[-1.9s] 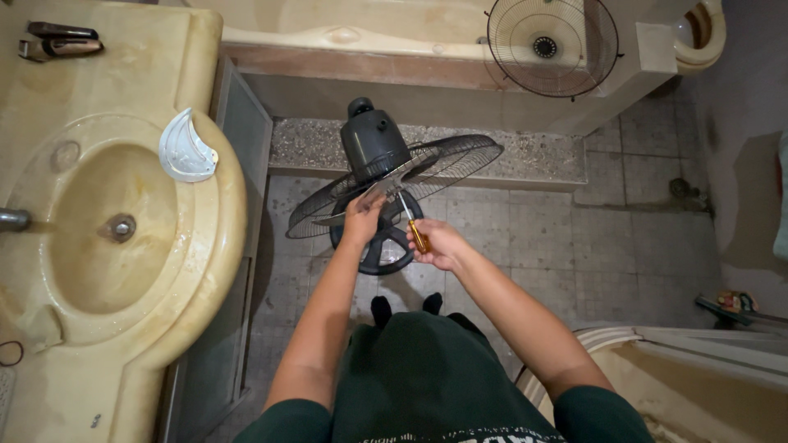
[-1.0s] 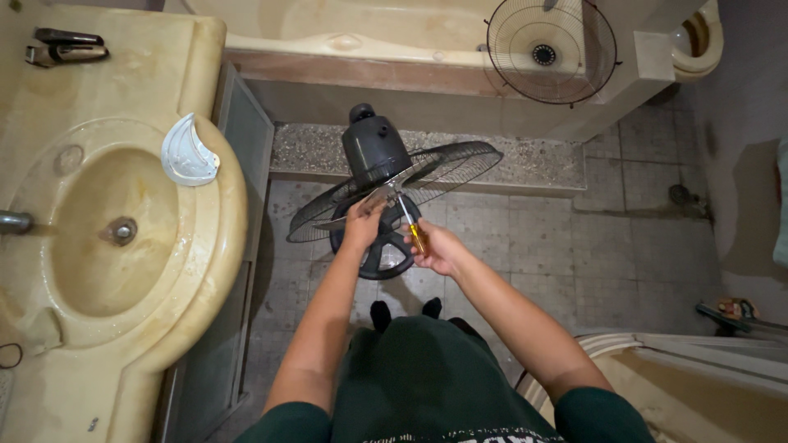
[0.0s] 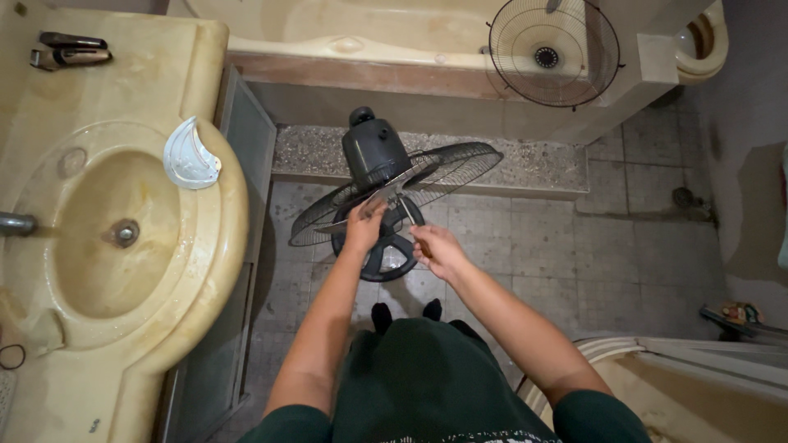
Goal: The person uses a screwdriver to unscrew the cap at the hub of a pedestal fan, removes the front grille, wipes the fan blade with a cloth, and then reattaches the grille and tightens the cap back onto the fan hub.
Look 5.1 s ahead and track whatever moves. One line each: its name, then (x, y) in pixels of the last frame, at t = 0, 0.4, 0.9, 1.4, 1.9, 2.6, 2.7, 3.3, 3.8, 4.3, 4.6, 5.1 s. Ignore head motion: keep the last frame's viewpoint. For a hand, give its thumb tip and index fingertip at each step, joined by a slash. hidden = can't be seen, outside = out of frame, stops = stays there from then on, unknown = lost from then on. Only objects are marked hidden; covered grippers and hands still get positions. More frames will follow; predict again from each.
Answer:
yellow-handled screwdriver: (412, 225) (414, 229) (420, 216) (420, 214) (415, 228) hidden hidden hidden (250, 363) (102, 415) (68, 423) (65, 421)
metal fan hub with blades: (388, 192) (391, 193) (395, 195) (396, 197) (395, 196) (392, 210) (389, 211) (389, 211) hidden hidden hidden hidden
left hand: (387, 200)/(385, 190) (389, 201)/(389, 194) (397, 199)/(398, 191) (397, 201)/(399, 192) (393, 204)/(392, 193) (359, 228)/(359, 223) (368, 231)/(354, 213) (370, 249)/(361, 237) (266, 337)/(262, 329) (122, 439)/(121, 432) outside/(110, 438) (116, 421)/(116, 415)
right hand: (410, 224)/(414, 231) (414, 225)/(413, 233) (422, 220)/(419, 207) (417, 214)/(412, 206) (410, 234)/(417, 234) (405, 232)/(399, 194) (404, 231)/(391, 204) (384, 255)/(380, 249) (277, 343)/(270, 333) (153, 379)/(143, 376) (119, 388)/(111, 382) (121, 387)/(110, 377)

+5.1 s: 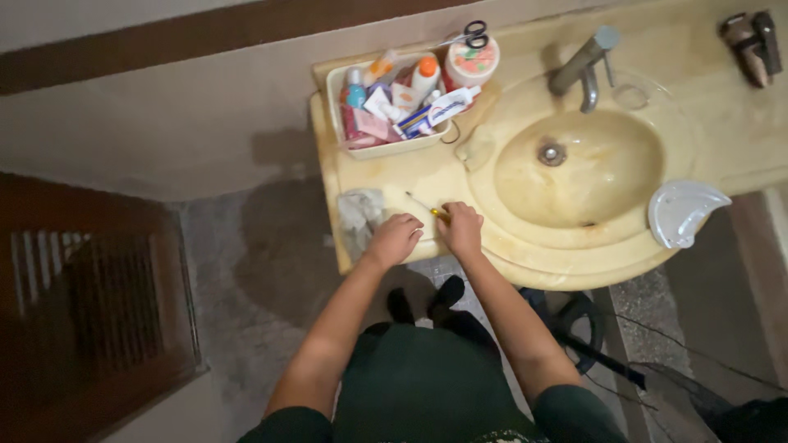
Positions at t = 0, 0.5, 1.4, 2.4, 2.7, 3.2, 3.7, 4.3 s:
crescent-shaped silver fan blade: (681, 212) (681, 212) (655, 190) (424, 195) (319, 200) (319, 202) (474, 247) (577, 265)
grey cloth: (359, 217) (359, 217) (359, 217) (359, 217) (366, 221) (389, 213) (520, 210) (541, 296)
left hand: (420, 234)/(420, 228) (549, 228)/(553, 224) (581, 205)/(581, 201) (400, 183)/(405, 184) (293, 185)/(308, 184) (288, 189)/(310, 185) (467, 186)/(490, 203) (550, 217)/(565, 236)
right hand: (439, 218)/(444, 206) (596, 224)/(606, 221) (655, 217)/(657, 221) (443, 226)/(443, 227) (372, 219)/(387, 199) (388, 224)/(393, 195) (504, 232)/(530, 195) (528, 316)/(525, 300)

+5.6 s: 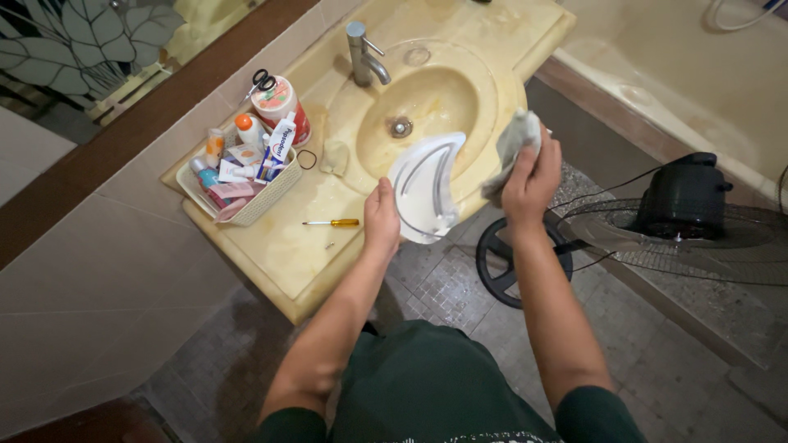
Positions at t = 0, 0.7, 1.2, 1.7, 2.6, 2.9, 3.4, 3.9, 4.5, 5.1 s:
crescent-shaped silver fan blade: (424, 188) (423, 178) (408, 190) (437, 174) (429, 213) (437, 180) (431, 180) (422, 201) (428, 212) (408, 196)
grey cloth: (516, 145) (418, 219) (480, 181) (412, 196) (452, 169) (409, 196) (408, 210) (467, 178) (494, 173) (427, 206)
left hand: (383, 181)/(404, 180) (386, 180)/(408, 178) (371, 179)/(389, 177) (369, 192)/(403, 186) (384, 188)/(423, 187) (357, 186)/(405, 197) (397, 176)/(416, 180) (394, 186)/(408, 191) (395, 192)/(401, 203) (388, 185)/(429, 176)
right hand: (525, 148)/(534, 122) (420, 242)/(412, 227) (479, 201)/(477, 177) (405, 214)/(400, 182) (445, 183)/(455, 148) (407, 218)/(402, 189) (407, 232)/(395, 212) (457, 201)/(458, 174) (505, 157)/(494, 153) (420, 217)/(428, 186)

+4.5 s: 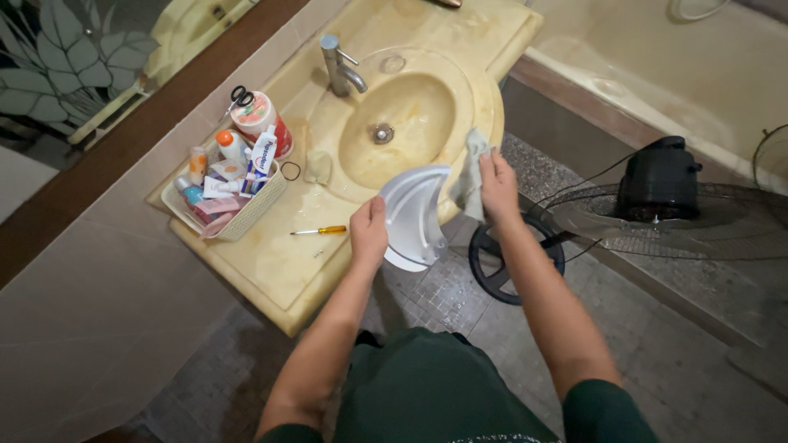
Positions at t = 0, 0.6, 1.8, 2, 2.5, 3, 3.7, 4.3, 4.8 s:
crescent-shaped silver fan blade: (412, 215) (391, 201) (397, 201) (400, 199) (401, 242) (389, 190) (426, 192) (437, 176) (406, 192)
grey cloth: (473, 172) (410, 210) (381, 263) (401, 227) (397, 176) (414, 217) (466, 164) (387, 204) (436, 159)
left hand: (378, 198)/(385, 208) (371, 192)/(410, 180) (353, 182)/(411, 164) (364, 187)/(424, 175) (384, 196)/(417, 183) (369, 196)/(391, 151) (390, 185)/(405, 196) (356, 202)/(392, 196) (380, 198)/(390, 213)
right hand: (482, 157)/(472, 154) (404, 221)/(408, 190) (391, 283)/(372, 262) (408, 239)/(397, 214) (396, 200)/(391, 162) (416, 222)/(418, 197) (457, 180)/(456, 145) (391, 224)/(374, 200) (428, 176)/(433, 146)

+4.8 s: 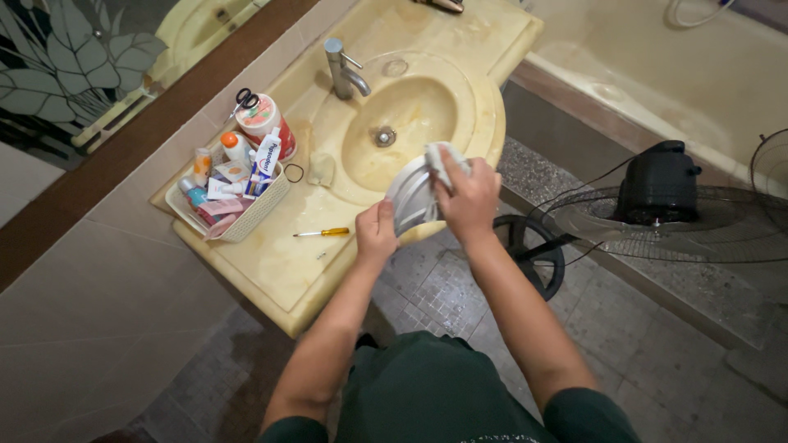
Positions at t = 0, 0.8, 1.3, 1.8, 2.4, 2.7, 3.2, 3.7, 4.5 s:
yellow-handled screwdriver: (323, 233) (323, 233) (323, 233) (323, 233) (323, 233) (323, 233) (323, 233) (323, 233) (296, 236)
crescent-shaped silver fan blade: (412, 196) (458, 191) (416, 209) (395, 182) (418, 188) (383, 187) (297, 184) (246, 209) (239, 260)
grey cloth: (443, 164) (404, 190) (428, 187) (496, 178) (462, 189) (426, 170) (327, 185) (254, 281) (271, 281)
left hand: (386, 201)/(396, 217) (390, 211)/(404, 215) (391, 207)/(395, 229) (351, 200)/(359, 213) (403, 238)/(372, 196) (347, 226)/(357, 222) (277, 240)/(291, 232) (231, 262)/(245, 263) (196, 295)/(201, 293)
right hand: (435, 180)/(441, 150) (396, 210)/(394, 174) (425, 195)/(436, 175) (505, 171)/(490, 174) (445, 182)/(438, 175) (407, 181)/(413, 172) (336, 205)/(322, 170) (275, 297)/(241, 277) (304, 238)/(303, 232)

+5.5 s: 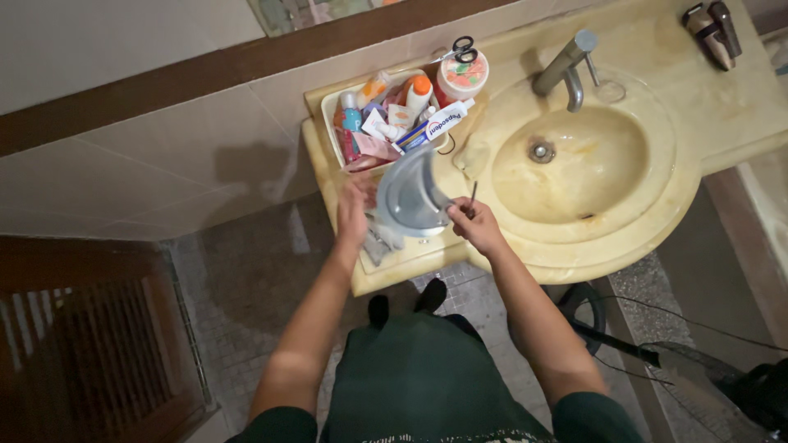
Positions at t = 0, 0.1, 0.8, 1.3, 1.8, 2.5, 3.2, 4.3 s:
yellow-handled screwdriver: (472, 203) (471, 200) (432, 238) (512, 255) (632, 429) outside outside outside
crescent-shaped silver fan blade: (409, 194) (414, 184) (389, 196) (438, 206) (614, 347) (718, 437) outside (741, 419)
left hand: (356, 188)/(368, 179) (393, 206)/(395, 200) (390, 231)/(394, 227) (430, 248)/(435, 244) (561, 362)/(562, 355) outside outside outside/(696, 442)
right hand: (450, 208)/(449, 210) (450, 206)/(448, 207) (427, 244)/(429, 235) (480, 248)/(483, 246) (591, 389)/(596, 385) outside outside outside

